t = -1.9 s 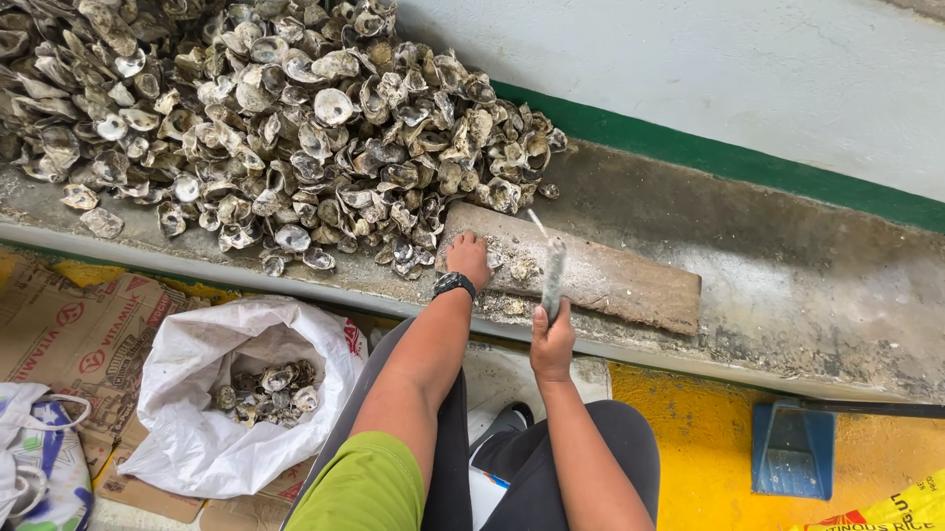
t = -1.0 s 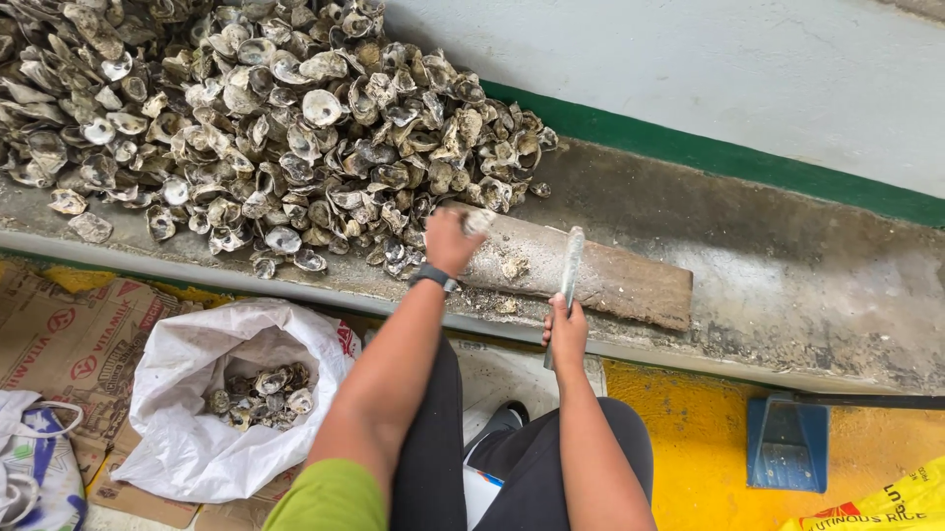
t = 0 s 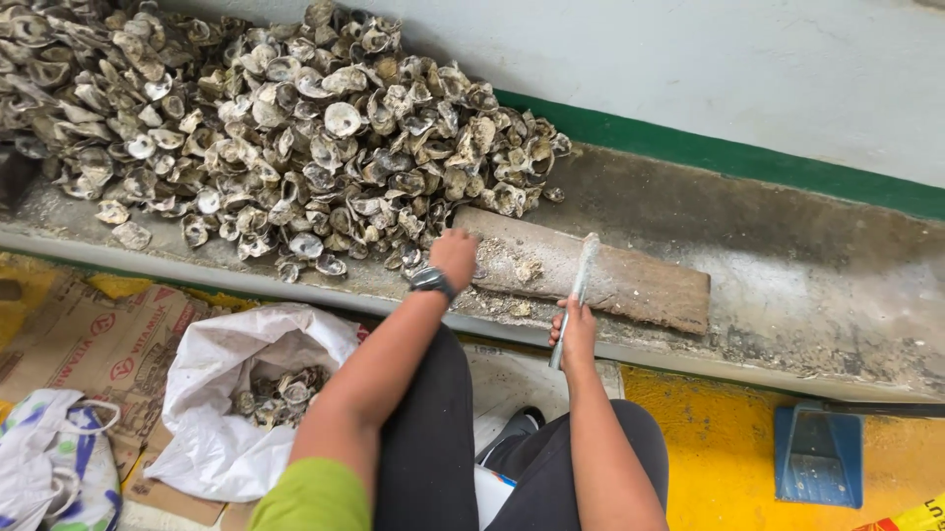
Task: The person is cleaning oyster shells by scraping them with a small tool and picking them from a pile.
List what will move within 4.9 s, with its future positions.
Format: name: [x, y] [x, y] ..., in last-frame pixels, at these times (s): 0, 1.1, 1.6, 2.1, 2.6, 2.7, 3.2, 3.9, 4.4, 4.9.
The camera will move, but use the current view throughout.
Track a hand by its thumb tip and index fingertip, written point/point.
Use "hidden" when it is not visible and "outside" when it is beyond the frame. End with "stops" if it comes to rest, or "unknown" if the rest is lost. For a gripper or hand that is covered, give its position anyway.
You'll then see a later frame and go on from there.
metal scraping tool: [574, 299] [521, 294] [526, 295] [536, 313] [560, 293] [575, 300] [569, 320] [564, 301] [552, 297] [571, 282]
oyster shell: hidden [489, 259] [491, 260] [491, 260] [496, 255] [499, 254] [356, 320] hidden hidden hidden
oyster shell: [527, 271] [527, 271] [527, 271] [527, 271] [527, 271] [527, 271] [527, 271] [490, 238] [500, 260] [497, 259]
left hand: [468, 256]/[472, 244] [486, 261]/[475, 256] [486, 261]/[476, 259] [491, 262]/[484, 257] [495, 258]/[489, 259] [496, 256]/[490, 258] [354, 318]/[344, 325] [480, 244]/[494, 238] [489, 252]/[492, 249] [482, 254]/[484, 251]
right hand: [574, 294]/[560, 305] [520, 312]/[532, 322] [520, 310]/[531, 316] [533, 307]/[525, 323] [549, 300]/[546, 311] [564, 299]/[558, 315] [566, 307]/[556, 328] [564, 294]/[550, 310] [545, 299]/[540, 317] [555, 305]/[552, 297]

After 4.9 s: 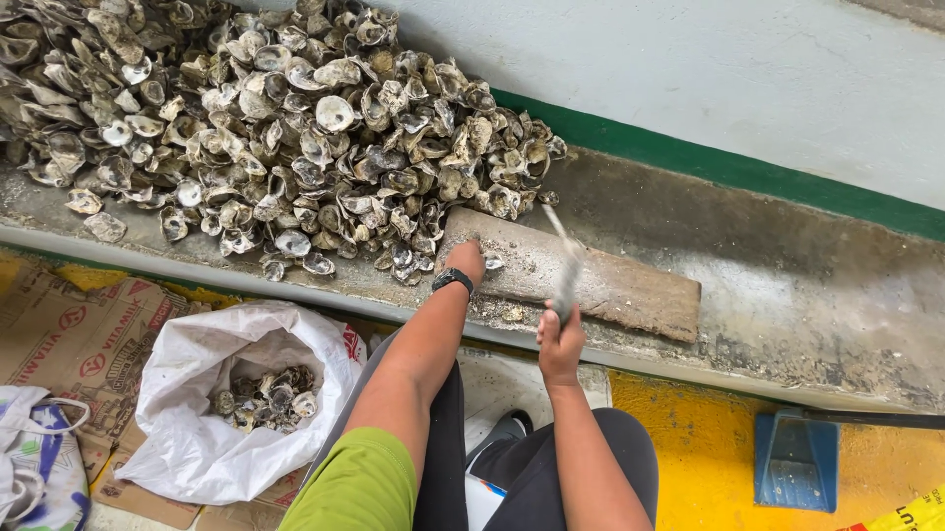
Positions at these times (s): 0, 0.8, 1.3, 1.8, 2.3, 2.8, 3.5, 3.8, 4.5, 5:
metal scraping tool: [565, 288] [550, 296] [524, 298] [559, 285] [565, 313] [544, 315] [549, 308] [545, 303] [572, 306] [533, 322]
oyster shell: [492, 263] [492, 262] [497, 263] [498, 262] [431, 273] hidden hidden hidden hidden hidden
oyster shell: hidden hidden hidden hidden hidden hidden [448, 230] [493, 262] stops
left hand: [476, 255]/[478, 252] [481, 257]/[482, 253] [490, 262]/[485, 258] [483, 259]/[486, 254] [424, 269]/[417, 271] [371, 276]/[376, 271] [440, 228]/[434, 235] [480, 259]/[470, 261] [484, 264]/[473, 269] [482, 266]/[474, 268]
right hand: [549, 311]/[546, 302] [542, 303]/[539, 320] [518, 314]/[532, 326] [546, 293]/[543, 307] [567, 301]/[552, 317] [543, 304]/[531, 323] [548, 302]/[536, 319] [539, 304]/[532, 320] [560, 315]/[547, 311] [536, 310]/[520, 330]

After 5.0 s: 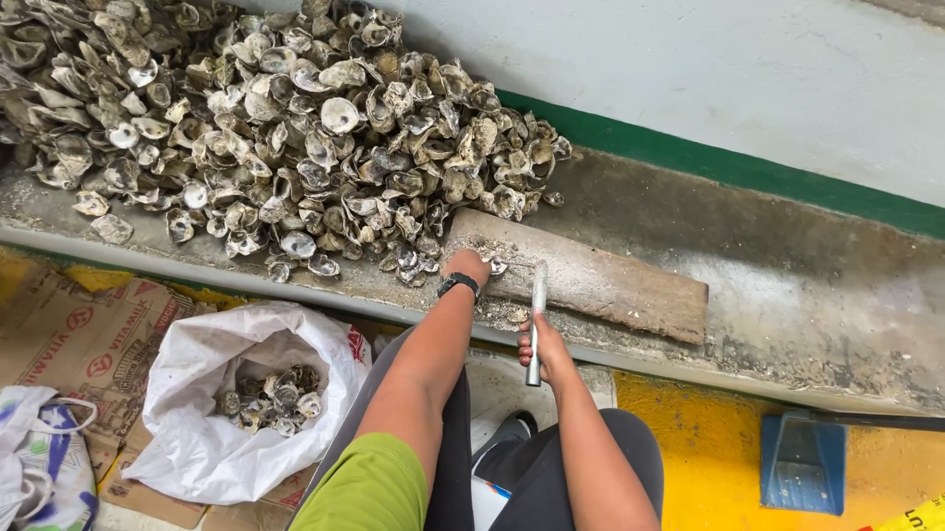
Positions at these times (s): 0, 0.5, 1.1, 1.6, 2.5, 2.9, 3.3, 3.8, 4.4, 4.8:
metal scraping tool: [536, 322] [543, 294] [550, 321] [532, 327] [547, 318] [560, 302] [544, 294] [538, 295] [562, 288] [535, 321]
oyster shell: [496, 265] [495, 260] [437, 257] hidden hidden hidden hidden hidden hidden hidden
oyster shell: hidden hidden hidden hidden [414, 261] [481, 245] [497, 261] stops
left hand: [485, 266]/[477, 267] [484, 258]/[475, 265] [426, 261]/[427, 265] [328, 323]/[318, 313] [418, 271]/[403, 243] [474, 248]/[472, 253] [492, 260]/[476, 262] [487, 261]/[499, 253] [492, 271]/[494, 256] [491, 269]/[493, 257]
right hand: [538, 309]/[523, 329] [535, 305]/[539, 322] [555, 307]/[536, 322] [532, 312]/[520, 336] [549, 306]/[534, 324] [560, 296]/[547, 311] [536, 305]/[541, 322] [532, 309]/[540, 319] [546, 306]/[554, 292] [529, 310]/[525, 330]

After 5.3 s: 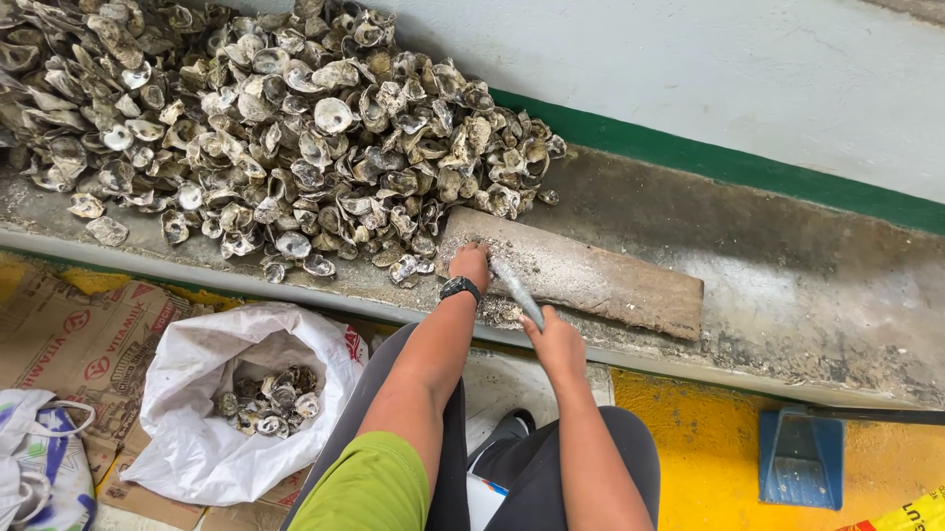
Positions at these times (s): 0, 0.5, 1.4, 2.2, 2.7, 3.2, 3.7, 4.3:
metal scraping tool: [521, 298] [560, 311] [551, 315] [549, 298] [521, 300] [526, 291] [536, 289] [530, 293]
oyster shell: [492, 261] [483, 240] hidden hidden hidden hidden hidden hidden
oyster shell: hidden hidden [419, 246] [496, 246] [493, 252] [493, 253] [489, 255] [486, 266]
left hand: [480, 267]/[485, 251] [486, 251]/[485, 238] [399, 259]/[416, 250] [484, 245]/[484, 244] [477, 252]/[484, 249] [476, 255]/[484, 251] [473, 254]/[482, 250] [472, 259]/[467, 259]
right hand: [520, 318]/[537, 329] [555, 302]/[547, 321] [548, 304]/[541, 324] [540, 301]/[538, 317] [515, 316]/[525, 327] [518, 306]/[526, 320] [527, 308]/[525, 318] [524, 312]/[534, 321]

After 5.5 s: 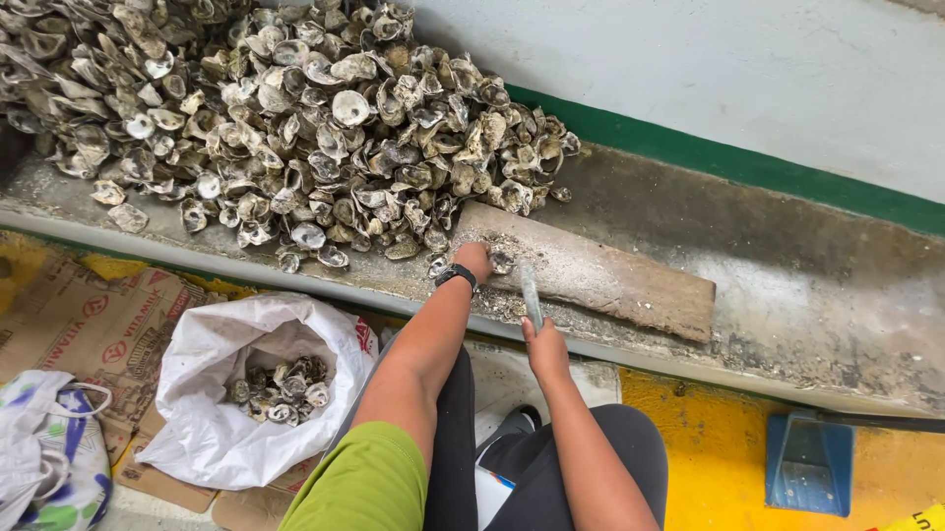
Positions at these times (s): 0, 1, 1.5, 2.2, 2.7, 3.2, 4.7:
metal scraping tool: [532, 302] [557, 289] [549, 306] [553, 285] [531, 293] [537, 317] [535, 289]
oyster shell: [501, 261] [496, 249] [504, 237] [496, 259] [501, 262] [502, 257] [487, 253]
left hand: [492, 262]/[487, 255] [490, 243]/[484, 247] [494, 239]/[492, 240] [482, 259]/[476, 261] [495, 261]/[483, 258] [486, 258]/[495, 249] [475, 254]/[481, 245]
right hand: [523, 317]/[537, 326] [546, 303]/[552, 319] [539, 306]/[542, 326] [541, 300]/[538, 310] [523, 310]/[536, 325] [537, 301]/[528, 321] [529, 305]/[534, 320]

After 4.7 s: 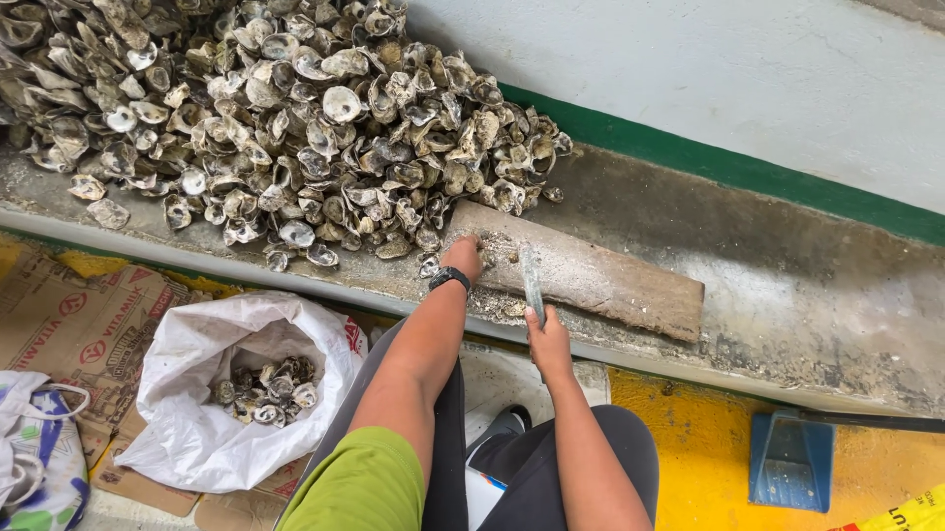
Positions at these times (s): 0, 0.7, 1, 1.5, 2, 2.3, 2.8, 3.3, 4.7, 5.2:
metal scraping tool: [533, 292] [547, 308] [550, 307] [552, 307] [533, 293] [528, 292] [528, 294] [531, 314] [549, 305] [557, 308]
small oyster shell: [428, 267] [428, 267] [429, 247] [481, 239] [494, 258] [496, 258] [497, 258] [495, 258] hidden hidden
left hand: [474, 256]/[480, 247] [365, 294]/[360, 280] [427, 270]/[431, 251] [480, 242]/[479, 241] [479, 262]/[487, 254] [480, 258]/[490, 247] [481, 258]/[489, 246] [491, 268]/[491, 252] [315, 311]/[315, 309] [420, 257]/[423, 250]
right hand: [527, 308]/[532, 323] [543, 304]/[537, 319] [545, 304]/[541, 320] [545, 301]/[543, 314] [527, 306]/[535, 317] [524, 308]/[533, 319] [522, 310]/[531, 316] [527, 305]/[519, 323] [541, 301]/[535, 318] [551, 302]/[544, 319]

